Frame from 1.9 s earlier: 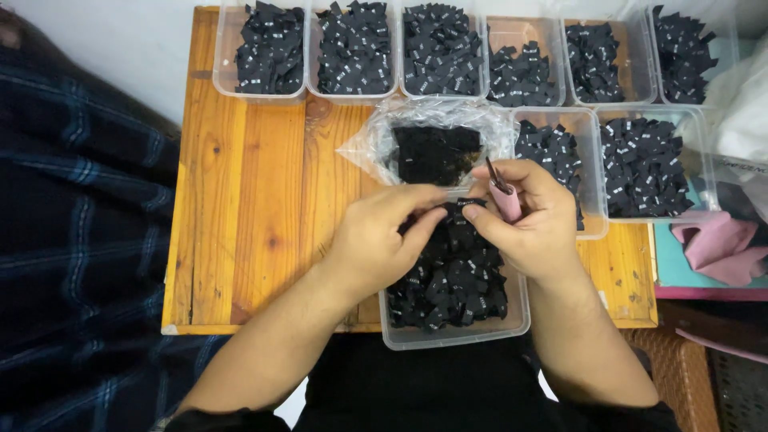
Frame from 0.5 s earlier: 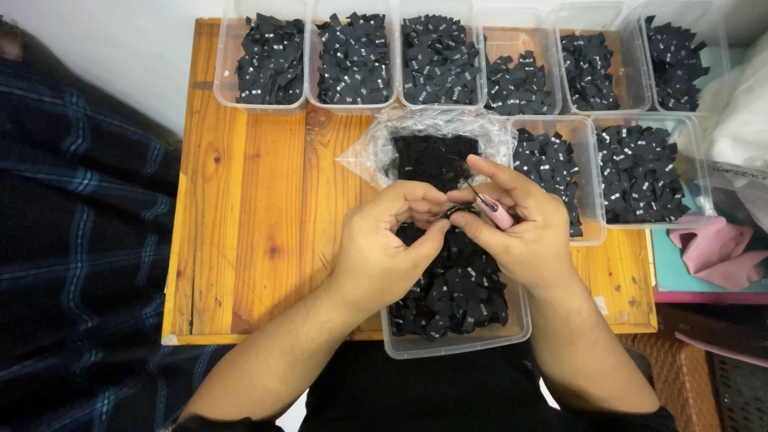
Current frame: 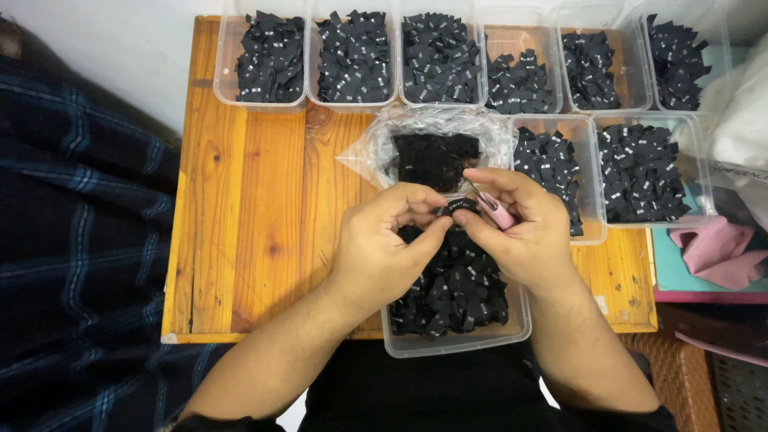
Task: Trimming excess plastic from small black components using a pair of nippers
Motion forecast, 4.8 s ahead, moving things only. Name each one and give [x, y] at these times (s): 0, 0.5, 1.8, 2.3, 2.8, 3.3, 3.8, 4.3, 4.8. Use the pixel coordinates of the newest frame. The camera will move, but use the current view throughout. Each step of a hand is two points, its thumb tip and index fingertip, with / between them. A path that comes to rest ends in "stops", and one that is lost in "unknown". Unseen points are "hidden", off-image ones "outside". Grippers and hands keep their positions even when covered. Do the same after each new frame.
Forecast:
left hand: [447, 217]/[443, 202] [446, 207]/[448, 199] [425, 205]/[436, 200] [439, 231]/[439, 221] [434, 203]/[440, 197] [445, 212]/[451, 209] [446, 215]/[452, 214] [442, 229]/[451, 220] [442, 253]/[446, 246]
right hand: [458, 214]/[470, 174] [455, 210]/[470, 172] [463, 204]/[483, 166] [459, 205]/[479, 168] [456, 214]/[472, 177] [456, 215]/[470, 181] [452, 220]/[463, 184] [462, 207]/[485, 164] [462, 204]/[488, 161]

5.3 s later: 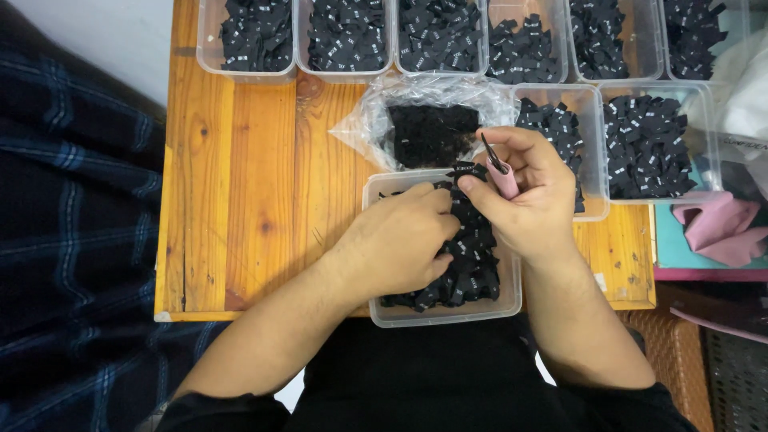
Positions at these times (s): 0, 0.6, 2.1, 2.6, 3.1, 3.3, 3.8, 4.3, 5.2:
left hand: [447, 260]/[440, 241] [441, 253]/[432, 240] [431, 188]/[430, 193] [432, 185]/[439, 194] [435, 186]/[440, 192] [429, 183]/[434, 172] [407, 172]/[409, 173] [437, 244]/[426, 237] [436, 235]/[442, 243]
right hand: [458, 178]/[487, 131] [458, 179]/[485, 132] [466, 177]/[491, 131] [449, 192]/[457, 157] [459, 185]/[469, 171] [466, 175]/[474, 167] [471, 175]/[479, 167] stops

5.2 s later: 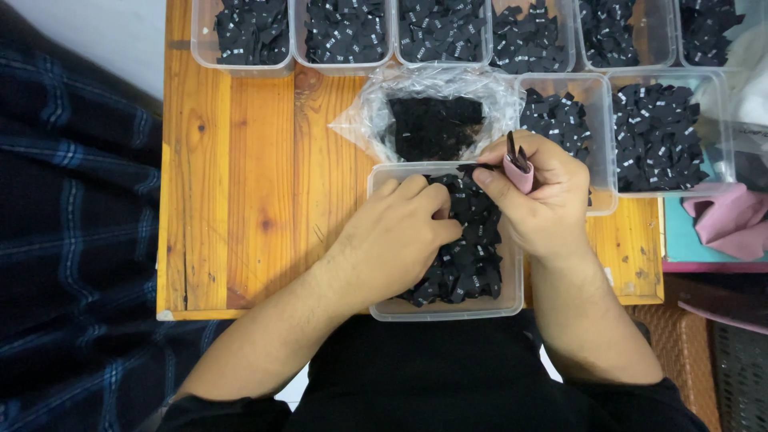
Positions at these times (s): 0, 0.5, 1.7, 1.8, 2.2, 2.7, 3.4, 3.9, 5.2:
pink-handled nippers: [517, 169] [520, 167] [519, 168] [519, 169] [520, 169] [492, 204] [492, 186] stops
small stack of black labels: [475, 168] [476, 166] [475, 167] [475, 167] [474, 168] [461, 209] [455, 186] stops
left hand: [439, 232]/[446, 240] [436, 226]/[446, 227] [438, 220]/[438, 217] [441, 216]/[444, 217] [442, 207]/[450, 199] [434, 185]/[438, 173] [455, 208]/[453, 187] [442, 192]/[453, 183] [413, 210]/[415, 211]
right hand: [474, 170]/[488, 162] [477, 168]/[488, 159] [476, 168]/[490, 159] [476, 169]/[489, 161] [478, 168]/[489, 161] [449, 211]/[458, 203] [455, 188]/[460, 179] stops

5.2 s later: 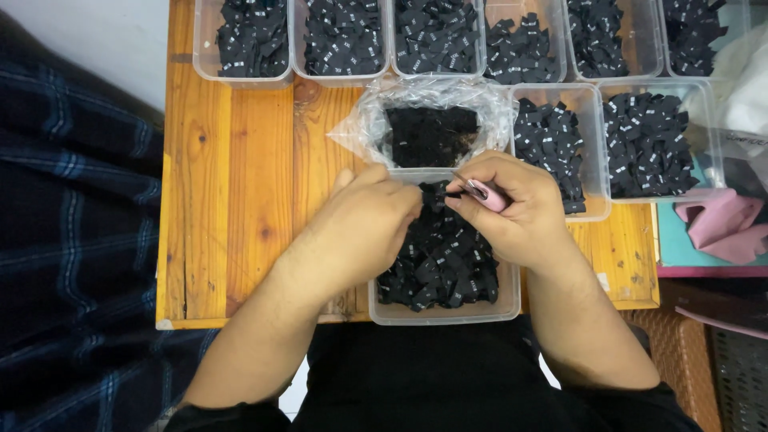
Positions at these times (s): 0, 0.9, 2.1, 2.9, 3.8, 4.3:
pink-handled nippers: [484, 193] [469, 204] [474, 195] [475, 192] [486, 184] [486, 185]
small stack of black labels: [452, 194] [443, 211] [442, 196] [441, 194] [455, 183] [457, 182]
left hand: [410, 217]/[413, 218] [423, 190]/[433, 181] [432, 193]/[437, 170] [436, 192]/[443, 172] [420, 235]/[428, 225] [423, 247]/[417, 238]

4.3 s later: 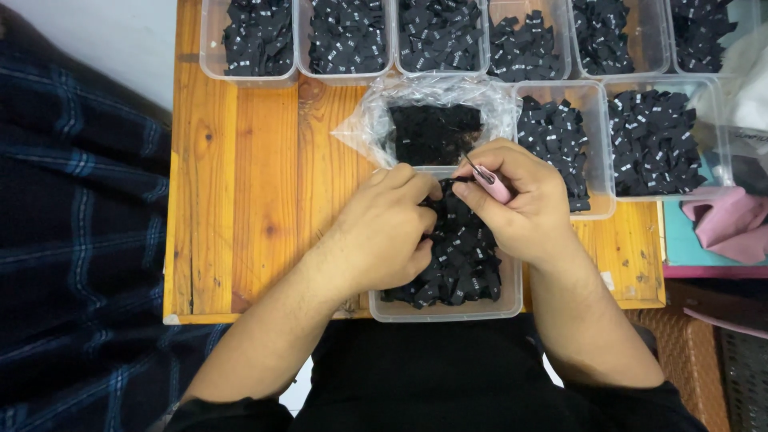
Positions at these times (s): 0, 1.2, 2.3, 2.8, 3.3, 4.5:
left hand: [426, 245]/[420, 236] [435, 194]/[432, 197] [423, 213]/[436, 205] [420, 216]/[427, 210] [438, 196]/[438, 197] [409, 172]/[439, 170]

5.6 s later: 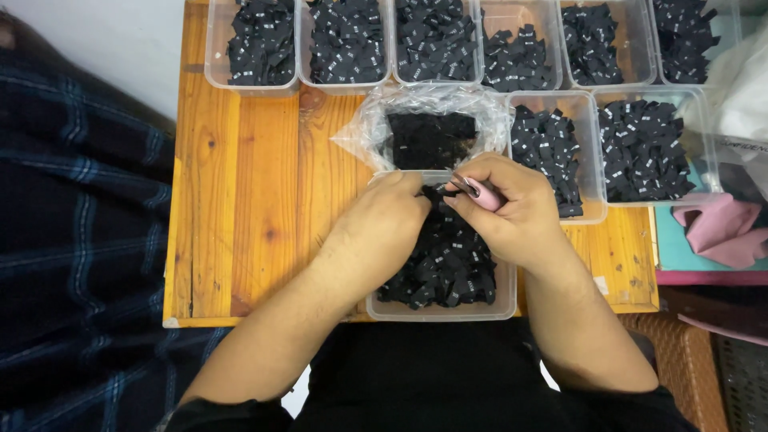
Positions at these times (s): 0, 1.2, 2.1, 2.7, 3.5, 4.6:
pink-handled nippers: [479, 193] [486, 184] [485, 190] [468, 205] [472, 199] [483, 192]
small stack of black labels: [449, 193] [458, 185] [455, 191] [440, 209] [439, 201] [454, 189]
left hand: [413, 206]/[418, 217] [440, 214]/[435, 214] [422, 191]/[434, 183] [428, 194]/[439, 180] [431, 205]/[436, 169] [408, 222]/[421, 219]
right hand: [449, 193]/[451, 190] [455, 187]/[458, 181] [455, 196]/[457, 186] [443, 209]/[444, 203] [440, 202]/[444, 197] [452, 191]/[458, 185]

